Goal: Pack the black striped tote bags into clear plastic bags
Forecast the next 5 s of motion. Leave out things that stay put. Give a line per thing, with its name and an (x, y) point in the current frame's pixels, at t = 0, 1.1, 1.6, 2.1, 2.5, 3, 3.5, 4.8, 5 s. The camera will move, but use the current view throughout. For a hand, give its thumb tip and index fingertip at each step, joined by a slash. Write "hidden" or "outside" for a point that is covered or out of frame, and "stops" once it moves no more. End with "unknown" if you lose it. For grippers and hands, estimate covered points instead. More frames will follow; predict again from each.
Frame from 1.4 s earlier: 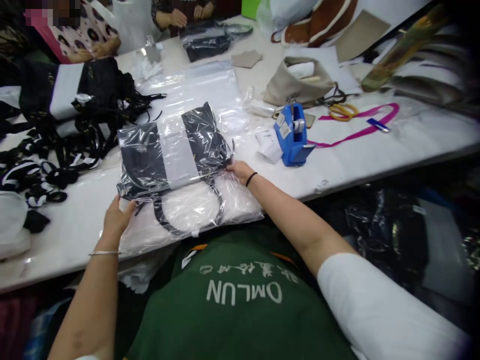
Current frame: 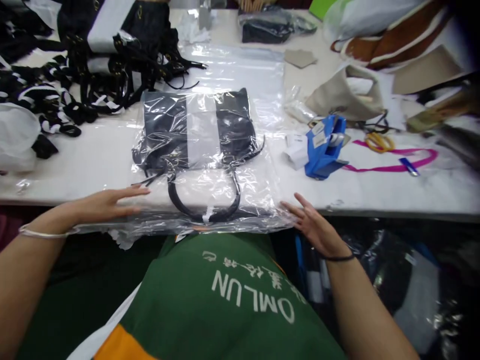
left hand: (140, 209)/(148, 192) (164, 195)/(170, 190) (206, 179)/(210, 167) (238, 211)/(247, 199) (164, 219)/(171, 211) (122, 217)/(118, 214) (200, 165)/(203, 164) (205, 155)/(199, 160) (208, 154)/(202, 160)
right hand: (298, 207)/(289, 195) (233, 157)/(232, 151) (259, 174)/(261, 181) (276, 181)/(275, 189) (201, 161)/(198, 162) (168, 188)/(181, 162) (184, 176)/(185, 169) (198, 203)/(200, 206) (210, 214)/(216, 224)

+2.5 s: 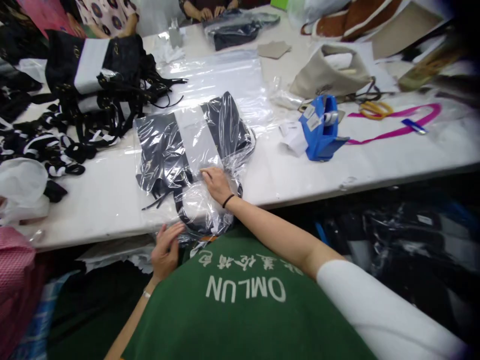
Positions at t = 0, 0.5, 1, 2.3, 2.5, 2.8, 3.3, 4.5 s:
left hand: (177, 237)/(183, 228) (136, 245)/(132, 242) (202, 176)/(204, 174) (204, 165)/(200, 171) (206, 164)/(202, 170) (209, 164)/(202, 172) (208, 165)/(203, 171) (207, 164)/(206, 171)
right hand: (202, 172)/(199, 173) (175, 205)/(182, 177) (188, 190)/(188, 182) (208, 214)/(210, 216) (222, 222)/(230, 231) (219, 179)/(213, 167) (349, 127)/(334, 135) (340, 157)/(365, 143)

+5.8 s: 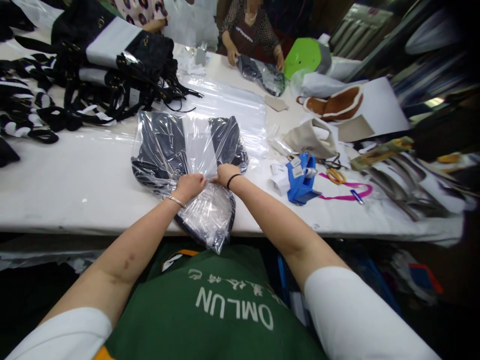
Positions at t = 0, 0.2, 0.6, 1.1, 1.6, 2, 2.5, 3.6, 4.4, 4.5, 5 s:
black striped tote bag in clear plastic: (195, 155) (197, 154) (199, 156) (175, 155) (174, 154) (180, 175) (173, 175) (173, 178) (163, 175) (162, 173) (156, 173)
left hand: (207, 179)/(200, 182) (206, 179)/(200, 183) (205, 180)/(200, 183) (149, 178)/(151, 178) (219, 168)/(220, 161) (196, 210)/(196, 193) (209, 199)/(217, 188) (211, 221)/(213, 206) (212, 202)/(222, 193) stops
right hand: (212, 179)/(221, 172) (219, 175)/(221, 171) (227, 181)/(231, 168) (189, 223)/(180, 217) (235, 193)/(233, 186) (227, 185)/(226, 180) (224, 193)/(224, 188) (226, 189)/(227, 187) (327, 185)/(320, 188) (320, 181)/(313, 185) (314, 201)/(313, 206)

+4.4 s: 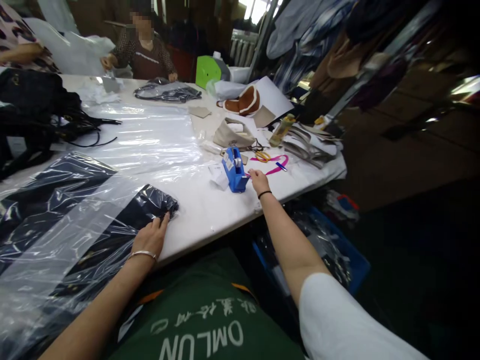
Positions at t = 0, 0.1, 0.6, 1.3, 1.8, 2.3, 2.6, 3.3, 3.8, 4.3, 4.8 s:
black striped tote bag in clear plastic: (75, 228) (73, 227) (63, 231) (63, 243) (67, 233) (76, 235) (83, 238) (93, 235) (69, 246) (70, 260) (48, 248)
left hand: (156, 229)/(167, 214) (156, 228)/(167, 214) (158, 228)/(167, 214) (160, 227)/(166, 213) (156, 226)/(163, 209) (161, 234)/(168, 215) (172, 239)/(175, 225) (97, 304)/(107, 297) outside unknown
right hand: (251, 169)/(248, 173) (246, 168)/(243, 172) (247, 186)/(249, 190) (168, 214)/(175, 217) (161, 219)/(164, 215) (184, 228)/(180, 225) (170, 211)/(173, 221) (162, 203)/(166, 207) (153, 212)/(153, 216) (140, 241)/(141, 225) (167, 226)/(166, 226)

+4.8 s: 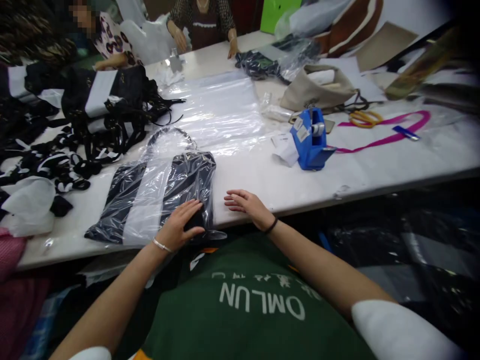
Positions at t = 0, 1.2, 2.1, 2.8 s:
black striped tote bag in clear plastic: (152, 197) (155, 196) (165, 194) (155, 198)
left hand: (203, 225)/(204, 203) (203, 227)/(207, 211) (207, 227)/(215, 218) (208, 228)/(216, 217)
right hand: (227, 196)/(226, 196) (204, 201)/(210, 207) (340, 135)/(331, 142) (217, 209)/(225, 212)

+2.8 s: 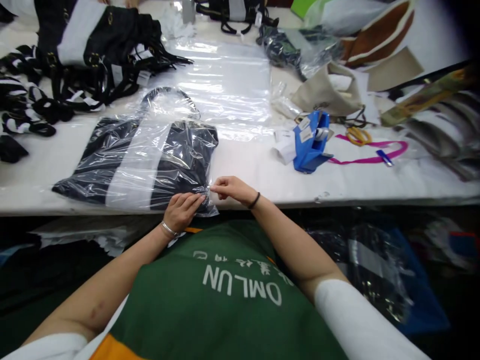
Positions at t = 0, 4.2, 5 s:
black tote bag with white stripe: (89, 33) outside (180, 117)
left hand: (195, 207)/(206, 197) (75, 9)/(77, 24) (182, 165)/(181, 170)
right hand: (210, 190)/(216, 194) (199, 162)/(194, 163) (226, 178)/(211, 183)

